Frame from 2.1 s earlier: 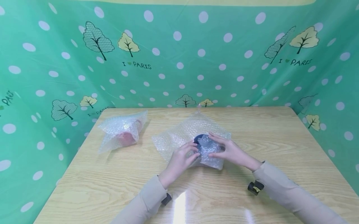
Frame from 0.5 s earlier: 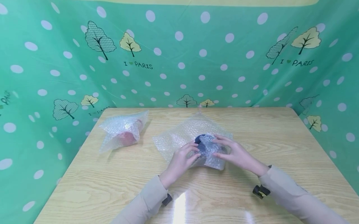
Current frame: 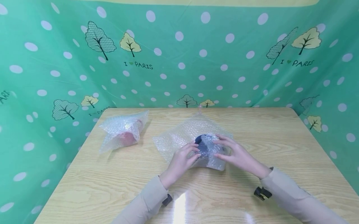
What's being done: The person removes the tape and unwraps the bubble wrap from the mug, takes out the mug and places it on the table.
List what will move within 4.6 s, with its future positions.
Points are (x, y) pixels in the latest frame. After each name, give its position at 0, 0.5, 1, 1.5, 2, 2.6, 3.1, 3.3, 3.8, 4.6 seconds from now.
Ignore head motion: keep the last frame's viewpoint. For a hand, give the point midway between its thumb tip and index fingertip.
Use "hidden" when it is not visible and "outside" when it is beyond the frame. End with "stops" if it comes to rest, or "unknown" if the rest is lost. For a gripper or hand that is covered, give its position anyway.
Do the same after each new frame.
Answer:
clear bubble wrap sheet: (196, 143) (197, 143) (197, 143) (198, 144) (199, 144) (200, 144) (201, 144) (202, 144) stops
right hand: (213, 150) (214, 149) (216, 143) (218, 141) (226, 141) (235, 140) (241, 140) (243, 140) (246, 141) (252, 145)

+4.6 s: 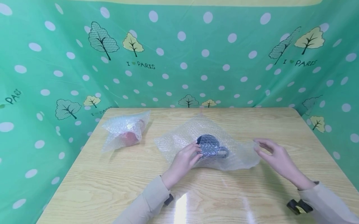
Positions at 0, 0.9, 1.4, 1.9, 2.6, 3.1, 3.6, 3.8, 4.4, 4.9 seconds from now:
right hand: (255, 145) (258, 150) (262, 153) (263, 154) (265, 153) (266, 149) (264, 144) (263, 143) (249, 142) (239, 142)

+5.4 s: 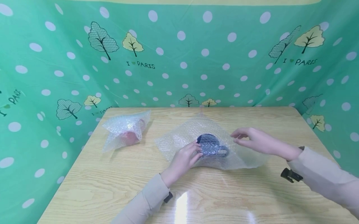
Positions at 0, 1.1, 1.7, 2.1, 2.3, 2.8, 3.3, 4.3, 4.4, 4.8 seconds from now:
left hand: (200, 154) (200, 154) (200, 154) (200, 154) (200, 154) (200, 154) (200, 154) (198, 157) (197, 157) (196, 160)
right hand: (232, 140) (218, 128) (213, 132) (212, 135) stops

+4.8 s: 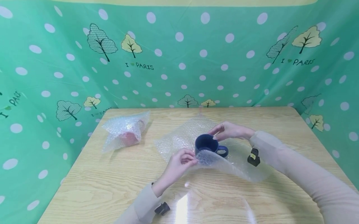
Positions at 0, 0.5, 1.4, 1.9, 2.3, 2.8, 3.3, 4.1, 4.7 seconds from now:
clear bubble wrap sheet: (208, 151) (210, 154) (212, 160) (212, 163) (212, 164) stops
left hand: (195, 160) (195, 169) (195, 183) (195, 188) (195, 192) (195, 194) (194, 197) (195, 196) (194, 175)

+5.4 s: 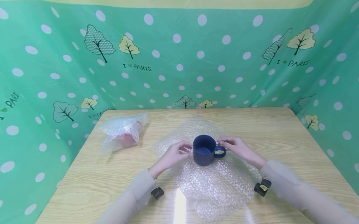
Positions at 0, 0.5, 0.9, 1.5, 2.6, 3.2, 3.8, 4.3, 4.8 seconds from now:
dark blue mug: (205, 150) (205, 150) (205, 150) (204, 150) (203, 150) (196, 150) (184, 151) (171, 152) (159, 155)
left hand: (190, 152) (194, 148) (198, 146) (201, 147) (201, 147) (193, 147) (181, 148) (167, 149) (154, 152)
right hand: (218, 143) (221, 145) (220, 148) (221, 149) (219, 150) (212, 149) (200, 149) (186, 150) (174, 152)

